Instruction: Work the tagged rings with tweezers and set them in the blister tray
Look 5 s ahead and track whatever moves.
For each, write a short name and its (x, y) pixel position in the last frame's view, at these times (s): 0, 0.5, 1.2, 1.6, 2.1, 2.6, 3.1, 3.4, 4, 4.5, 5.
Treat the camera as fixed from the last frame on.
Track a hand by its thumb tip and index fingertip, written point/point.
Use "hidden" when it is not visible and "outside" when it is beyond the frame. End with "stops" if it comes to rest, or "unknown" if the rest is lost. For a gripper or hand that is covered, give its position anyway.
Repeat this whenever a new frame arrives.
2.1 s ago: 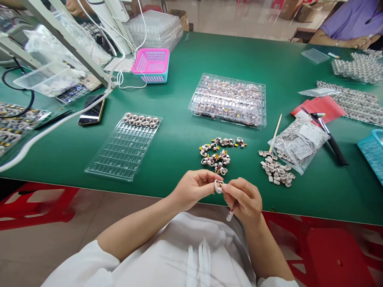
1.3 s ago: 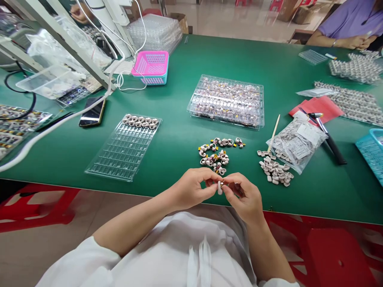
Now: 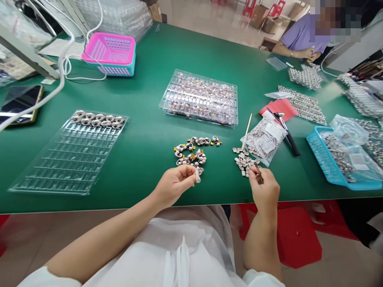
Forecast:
metal tweezers: (259, 175) (235, 162) (209, 186) (220, 182) (216, 183) (215, 182) (217, 179) (217, 177) (219, 183) stops
right hand: (251, 171)/(250, 170) (237, 168)/(237, 168) (202, 185)/(202, 186) (207, 183)/(204, 180) (202, 185)/(199, 179) (202, 182)/(198, 175) (201, 181)/(198, 172) (202, 180)/(199, 172) (200, 185)/(200, 181) (202, 185)/(203, 181) (202, 183)/(201, 178)

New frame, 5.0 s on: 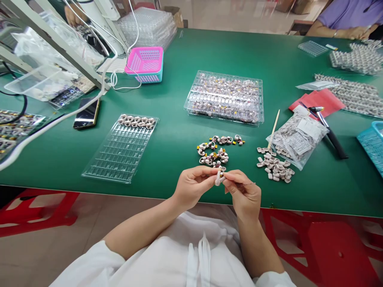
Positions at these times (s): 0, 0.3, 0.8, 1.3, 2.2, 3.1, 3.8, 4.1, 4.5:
metal tweezers: (245, 184) (247, 181) (245, 180) (244, 181) (238, 179) (230, 190) (242, 181) (251, 191) (244, 188)
white tagged ring: (220, 178) (220, 178) (220, 178) (220, 179) (222, 183) (211, 190) (227, 193) (223, 196) (215, 194)
left hand: (222, 178)/(221, 173) (220, 179)/(221, 173) (219, 179)/(222, 173) (218, 179)/(224, 173) (221, 184)/(228, 177) (218, 186)/(215, 179) (237, 209)/(241, 175) (233, 205)/(239, 180) (228, 203)/(233, 178)
right hand: (226, 182)/(225, 177) (226, 181)/(226, 176) (224, 180)/(225, 175) (225, 181)/(225, 176) (226, 182)/(222, 175) (218, 188)/(215, 182) (230, 191)/(221, 188) (229, 197)/(222, 192) (221, 192)/(217, 190)

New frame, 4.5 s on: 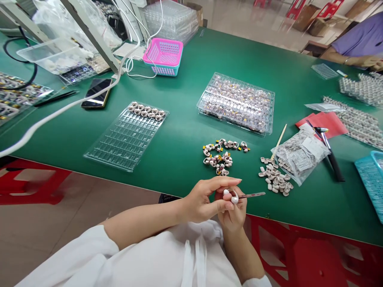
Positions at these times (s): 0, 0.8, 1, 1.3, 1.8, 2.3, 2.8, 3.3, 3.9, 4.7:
metal tweezers: (250, 195) (228, 189) (224, 194) (223, 200) (219, 212) (245, 194) (250, 192) (232, 178) (244, 181) (238, 190)
white tagged ring: (231, 197) (225, 183) (224, 183) (222, 187) (209, 190) (126, 111) (126, 112) (129, 113) stops
white tagged ring: hidden hidden (224, 173) (224, 173) (224, 173) (224, 173) (224, 173) (222, 172) (231, 179) (227, 183)
left hand: (232, 207)/(241, 183) (222, 184)/(224, 183) (221, 178)/(218, 182) (220, 183)/(214, 185) (212, 186)/(210, 187) (123, 114)/(125, 112) (123, 114)/(127, 116) (220, 177)/(224, 171) (229, 184)/(232, 174) (225, 183)/(226, 178)
right hand: (228, 196)/(221, 193) (226, 184)/(225, 174) (224, 186)/(225, 174) (223, 188)/(223, 176) (213, 192)/(210, 179) (235, 190)/(233, 182) (243, 186)/(240, 181) (227, 174)/(224, 172) (237, 181)/(235, 177) (231, 188)/(229, 182)

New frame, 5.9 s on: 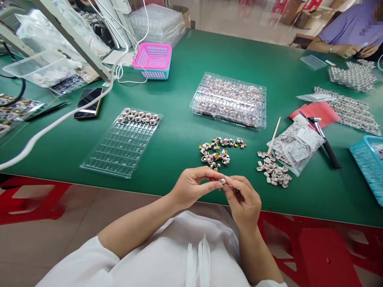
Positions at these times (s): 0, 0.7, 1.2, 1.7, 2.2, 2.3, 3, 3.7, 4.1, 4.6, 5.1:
metal tweezers: (236, 191) (234, 187) (240, 179) (237, 183) (235, 183) (235, 183) (241, 184) (242, 185) (239, 186) (235, 190) (230, 193)
right hand: (226, 188)/(224, 182) (226, 188)/(225, 182) (229, 180)/(225, 178) (228, 183)/(227, 179) (225, 184)/(224, 179) (225, 184)/(224, 179) (229, 183)/(229, 179) (228, 184)/(229, 181) (227, 184)/(229, 182) (225, 185)/(225, 182) (224, 186)/(223, 180)

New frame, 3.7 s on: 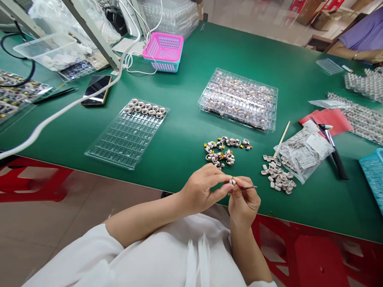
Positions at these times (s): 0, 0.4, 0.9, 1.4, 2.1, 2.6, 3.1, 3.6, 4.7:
metal tweezers: (247, 188) (244, 189) (239, 193) (234, 195) (227, 201) (227, 202) (240, 208) (241, 212) (236, 183)
white tagged ring: (232, 183) (231, 183) (229, 182) (226, 182) (221, 194) (221, 195) (226, 192) (222, 195) (222, 192)
left hand: (232, 188)/(234, 182) (230, 187)/(234, 181) (229, 186)/(232, 180) (226, 184)/(230, 182) (223, 198)/(219, 189) (225, 200)/(219, 189) (227, 193)/(231, 191) (225, 195)/(228, 197) (219, 188)/(229, 193)
right hand: (233, 186)/(234, 183) (231, 186)/(234, 184) (229, 187)/(230, 183) (228, 187)/(228, 182) (224, 196)/(223, 192) (224, 197)/(222, 193) (234, 195)/(231, 190) (233, 198)/(229, 195) (226, 190)/(224, 194)

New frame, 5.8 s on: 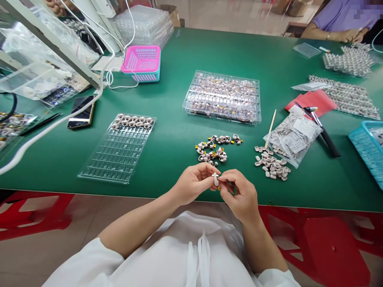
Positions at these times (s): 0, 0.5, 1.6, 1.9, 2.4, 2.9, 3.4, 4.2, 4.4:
metal tweezers: (233, 187) (232, 188) (227, 178) (229, 173) (228, 172) (226, 170) (224, 170) (224, 190) (220, 192)
left hand: (222, 180)/(218, 176) (221, 180)/(216, 177) (221, 183)/(214, 174) (216, 182)/(215, 176) (215, 180)/(216, 177) (215, 179)/(218, 178) (214, 180)/(218, 177) (217, 180)/(215, 172) (214, 178)/(216, 175)
right hand: (223, 183)/(220, 182) (221, 185)/(216, 181) (221, 180)/(220, 182) (221, 178)/(220, 180) (220, 178)/(218, 180) (219, 176)/(217, 179) (218, 177)/(215, 179) (221, 186)/(216, 181) (220, 187)/(214, 183)

